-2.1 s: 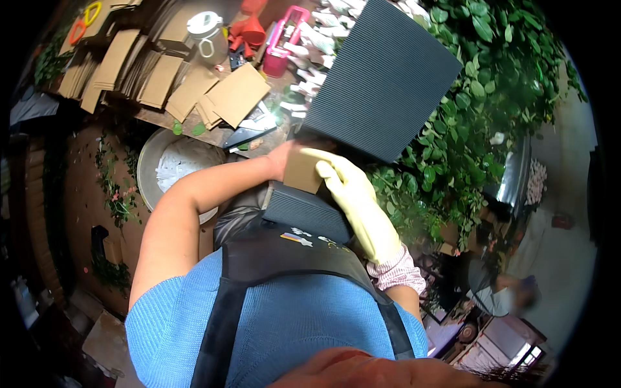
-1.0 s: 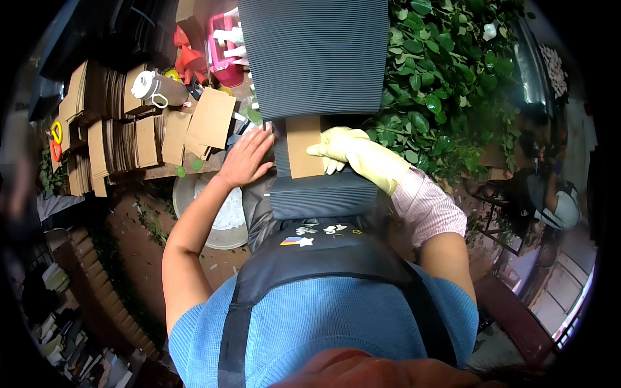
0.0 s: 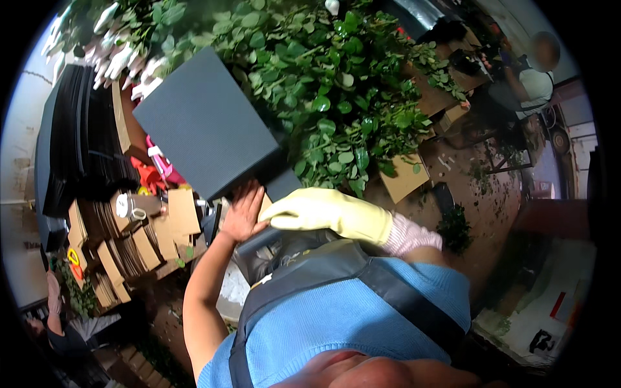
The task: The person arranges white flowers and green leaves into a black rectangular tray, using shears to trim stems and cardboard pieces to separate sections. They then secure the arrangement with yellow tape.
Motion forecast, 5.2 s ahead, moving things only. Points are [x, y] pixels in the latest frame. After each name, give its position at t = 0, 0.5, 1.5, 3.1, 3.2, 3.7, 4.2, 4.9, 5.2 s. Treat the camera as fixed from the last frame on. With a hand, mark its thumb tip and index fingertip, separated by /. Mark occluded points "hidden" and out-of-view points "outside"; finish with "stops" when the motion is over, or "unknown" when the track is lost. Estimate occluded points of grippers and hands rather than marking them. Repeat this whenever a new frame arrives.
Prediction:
leafy rose stem: hidden hidden outside [312, 188] [318, 190] [305, 196] stops
leafy rose stem: hidden hidden hidden [333, 169] [379, 136] [304, 186] stops
left hand: [270, 222]/[260, 187] [267, 221]/[257, 192] [270, 215]/[262, 196] [260, 228]/[261, 214] [262, 230]/[264, 215] [263, 225]/[243, 194] [266, 226]/[260, 207] stops
right hand: [279, 225]/[268, 217] [306, 146]/[310, 145] outside [368, 162]/[356, 152] [411, 134]/[404, 127] [330, 174]/[329, 172] [342, 174]/[330, 164] [265, 77]/[262, 65] [282, 97]/[280, 87]

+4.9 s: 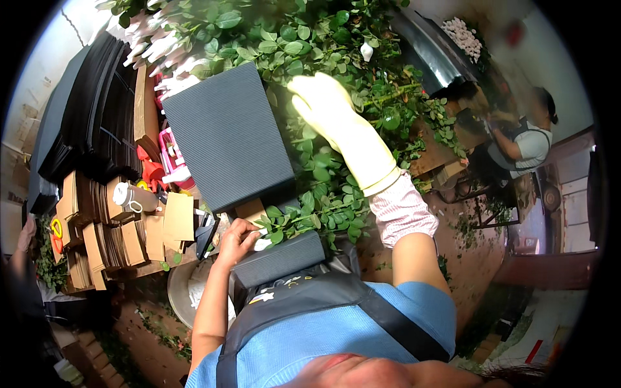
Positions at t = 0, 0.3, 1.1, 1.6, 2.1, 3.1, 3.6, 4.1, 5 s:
leafy rose stem: hidden [301, 114] [289, 191] [303, 207] stops
leafy rose stem: hidden hidden hidden [311, 128] [350, 42] [291, 204] stops
leafy rose stem: hidden hidden hidden hidden hidden hidden [348, 66] [307, 190] [279, 197]
white foam bud sleeves: hidden hidden hidden hidden hidden hidden hidden [262, 226] [204, 223]
left hand: [258, 235]/[255, 229] [260, 234]/[257, 230] [258, 236]/[249, 219] [256, 235]/[253, 222] [258, 225]/[254, 221] [250, 229]/[244, 214] [254, 225]/[246, 210] [262, 224]/[257, 217] [215, 226]/[221, 231]
right hand: [294, 105]/[294, 93] [302, 127]/[302, 118] [342, 166]/[323, 159] [321, 136]/[318, 123] [371, 65]/[369, 52] [317, 162]/[315, 158] [390, 87]/[387, 81] [340, 178]/[331, 165] [269, 210]/[277, 196]

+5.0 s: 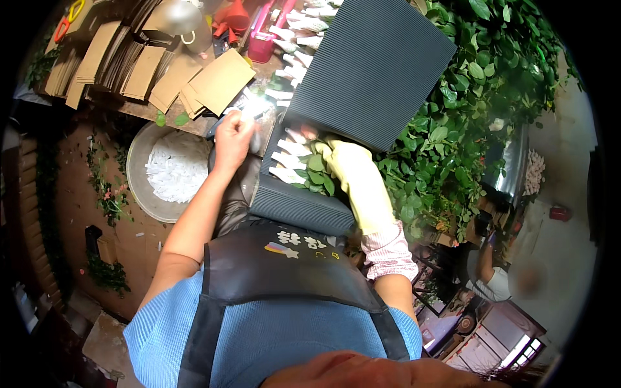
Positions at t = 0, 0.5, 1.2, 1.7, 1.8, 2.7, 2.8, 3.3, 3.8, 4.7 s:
leafy rose stem: [320, 159] [320, 159] [320, 159] [320, 159] [320, 159] hidden hidden hidden [298, 157] [303, 152]
white foam bud sleeves: [252, 109] [282, 133] [269, 126] [277, 147] [259, 139] [194, 164] [185, 162] [185, 162] hidden hidden
left hand: [254, 117]/[254, 127] [277, 124]/[276, 133] [249, 122]/[248, 130] [251, 138]/[248, 148] [234, 135]/[232, 143] [207, 156]/[201, 152] [223, 150]/[213, 136] [288, 176]/[286, 133] [288, 163]/[286, 147] [295, 154]/[290, 133]
right hand: [319, 149]/[331, 141] [317, 150]/[328, 144] [315, 154]/[324, 147] [314, 154]/[322, 148] [317, 155]/[325, 148] [310, 177]/[304, 165] [302, 179]/[297, 168] [300, 168]/[304, 166] [304, 161]/[308, 158] [311, 152]/[313, 149]

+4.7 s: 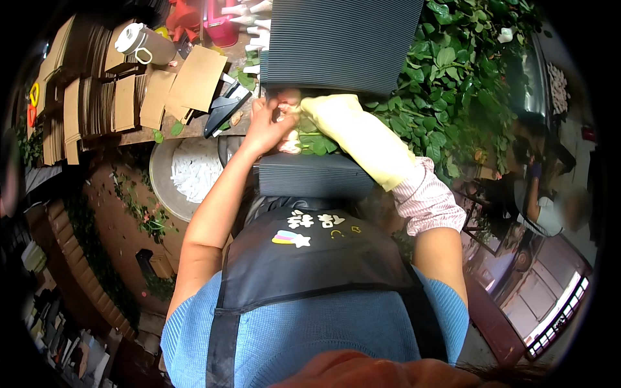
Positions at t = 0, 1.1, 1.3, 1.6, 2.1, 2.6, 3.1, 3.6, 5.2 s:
black corrugated wrapping sheet: [330, 81] [332, 68] [347, 63] [321, 146] [326, 127] [322, 98] [331, 98] [329, 111] [329, 111]
brown cardboard piece: [198, 79] [198, 79] [198, 79] [198, 79] [198, 79] [198, 79] [192, 85] [302, 121] [370, 120]
leafy rose stem: [307, 116] [339, 118] hidden hidden hidden hidden hidden hidden hidden
left hand: [297, 122]/[286, 102] [296, 112]/[286, 101] [288, 114]/[281, 103] [270, 115]/[269, 107] [315, 147]/[328, 104] [322, 138]/[332, 99] [329, 137]/[336, 108] [279, 136]/[286, 105] [281, 141]/[294, 123]
right hand: [310, 115]/[312, 112] [420, 65]/[414, 45] [434, 96]/[422, 82] [341, 129]/[336, 98] [338, 155]/[335, 136] [233, 142]/[209, 119] [220, 90]/[199, 73] [309, 122]/[319, 133] unknown

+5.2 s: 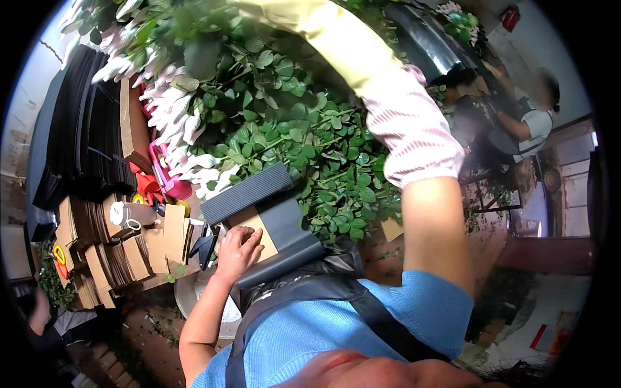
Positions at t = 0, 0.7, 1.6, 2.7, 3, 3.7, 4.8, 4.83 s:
bunch of leafy roses: [209, 34] [265, 69] stops
leafy rose stem: hidden hidden hidden [283, 137] [283, 137] [217, 25] [314, 211] [313, 213]
left hand: [259, 248]/[261, 232] [264, 243]/[268, 228] [268, 255]/[255, 222] [267, 258]/[264, 239] [266, 244]/[260, 237] [263, 244]/[259, 240] [266, 245]/[251, 218] [266, 244]/[254, 219]
right hand: outside/[241, 9] [313, 131]/[313, 118] [352, 226]/[353, 227] [341, 211]/[337, 205] [306, 129]/[303, 117] [318, 18]/outside [355, 208]/[353, 202] [354, 209]/[350, 201]

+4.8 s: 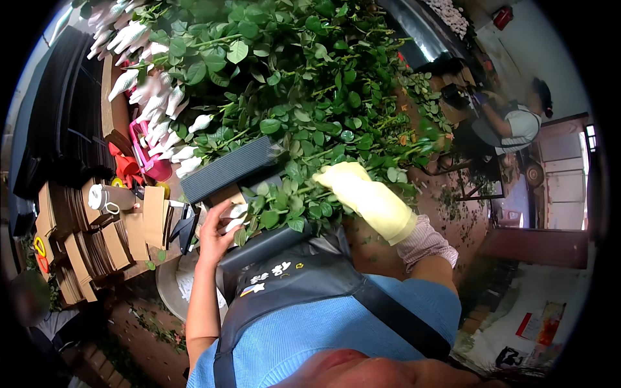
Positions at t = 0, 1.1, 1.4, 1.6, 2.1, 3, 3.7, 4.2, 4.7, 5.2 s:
leafy rose stem: hidden hidden hidden [286, 121] [206, 67] [221, 45] hidden hidden hidden hidden
leafy rose stem: hidden hidden hidden [248, 131] [248, 131] [240, 127] [207, 65] [217, 76] [216, 54] hidden
leafy rose stem: hidden hidden hidden hidden hidden hidden hidden hidden [239, 122] [262, 71]
left hand: [243, 228]/[229, 202] [233, 217]/[216, 199] [234, 219]/[216, 198] stops
right hand: [330, 186]/[326, 179] [336, 168]/[328, 165] [331, 166]/[334, 169] [334, 147]/[327, 138] [320, 28]/[293, 8] [256, 123]/[260, 120] [264, 80]/[253, 70] [268, 52]/[235, 44] [269, 82]/[266, 82] [344, 54]/[333, 41]

